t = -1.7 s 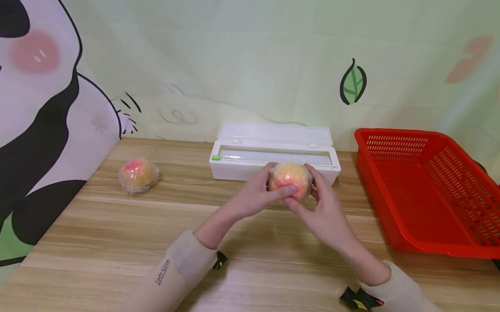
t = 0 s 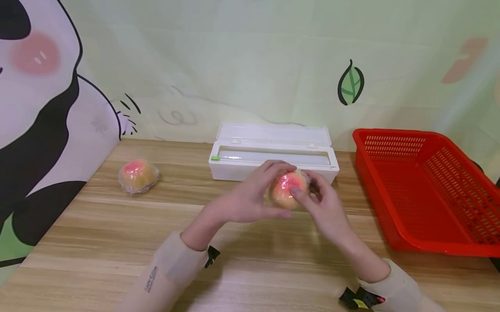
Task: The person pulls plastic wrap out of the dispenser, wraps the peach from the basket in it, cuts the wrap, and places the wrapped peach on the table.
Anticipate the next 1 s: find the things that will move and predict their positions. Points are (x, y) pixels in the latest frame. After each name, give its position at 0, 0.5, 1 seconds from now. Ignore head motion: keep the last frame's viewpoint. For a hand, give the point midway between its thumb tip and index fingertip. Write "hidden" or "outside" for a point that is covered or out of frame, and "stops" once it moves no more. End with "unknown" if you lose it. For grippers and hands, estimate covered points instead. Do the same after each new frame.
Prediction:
plastic-wrapped peach: (289, 190) (280, 201) hidden
left hand: (288, 189) (282, 202) unknown
right hand: (289, 178) (281, 187) unknown

